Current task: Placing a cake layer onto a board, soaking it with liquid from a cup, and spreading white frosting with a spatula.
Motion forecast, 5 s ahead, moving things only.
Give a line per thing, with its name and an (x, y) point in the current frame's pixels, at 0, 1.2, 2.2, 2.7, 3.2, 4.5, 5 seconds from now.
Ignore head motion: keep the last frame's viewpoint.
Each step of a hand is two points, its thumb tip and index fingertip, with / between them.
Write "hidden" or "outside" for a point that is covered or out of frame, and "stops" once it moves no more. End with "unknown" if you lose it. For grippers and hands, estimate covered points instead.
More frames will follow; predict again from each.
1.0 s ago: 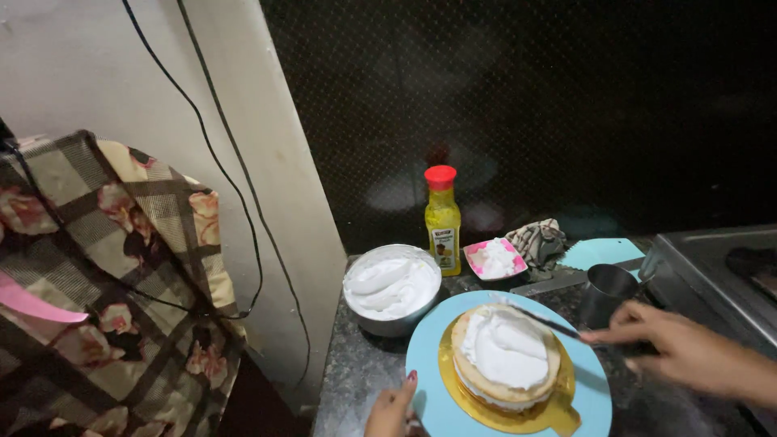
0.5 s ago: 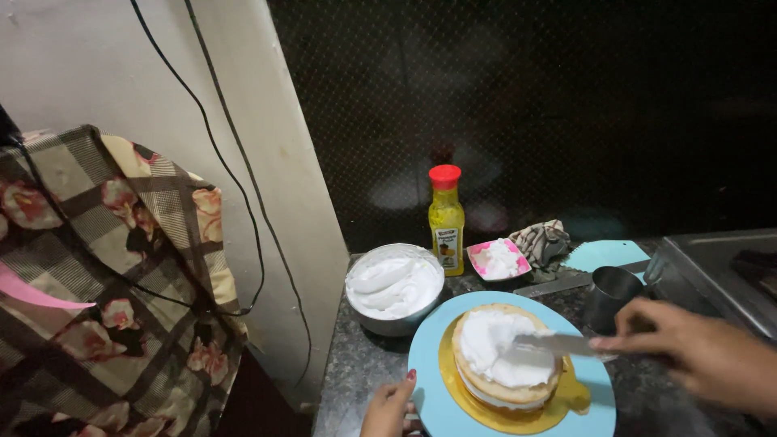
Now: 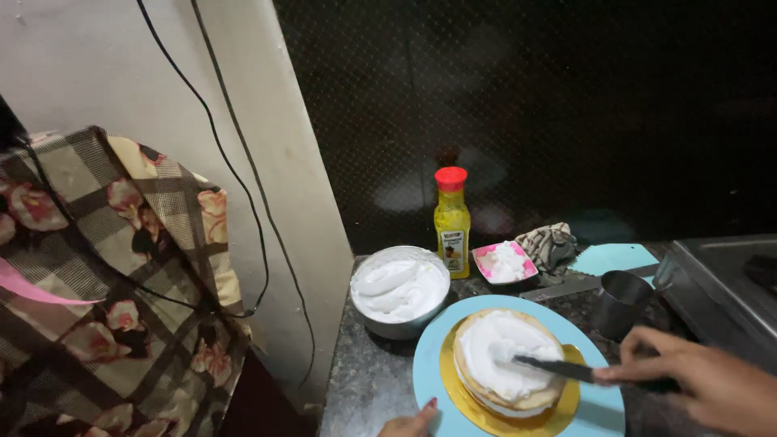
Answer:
metal icing spatula with black handle: (580, 371) (580, 364) (544, 346) (566, 355) (507, 313) (533, 305) (604, 353)
left hand: (428, 410)/(429, 418) (418, 382)/(421, 410) (424, 398)/(408, 415) (417, 382)/(408, 396) (387, 336)/(367, 332) (368, 350)/(383, 361) (385, 357)/(393, 363)
right hand: (671, 399)/(597, 376) (651, 427)/(602, 385) (627, 395)/(573, 355) outside/(595, 378) (545, 327)/(528, 309) (587, 333)/(562, 311) (717, 377)/(634, 364)

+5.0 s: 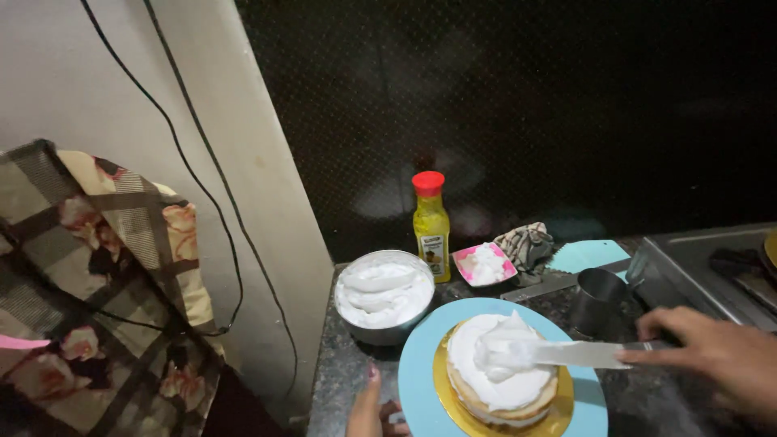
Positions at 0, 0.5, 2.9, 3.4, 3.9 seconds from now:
metal icing spatula with black handle: (589, 354) (578, 347) (547, 393) (537, 389) (585, 356)
left hand: (370, 371)/(379, 376) (401, 384)/(417, 397) unknown
right hand: (699, 374)/(619, 364) (662, 381)/(598, 361) (640, 408)/(573, 378) (620, 413)/(565, 379) (650, 417)/(621, 387)

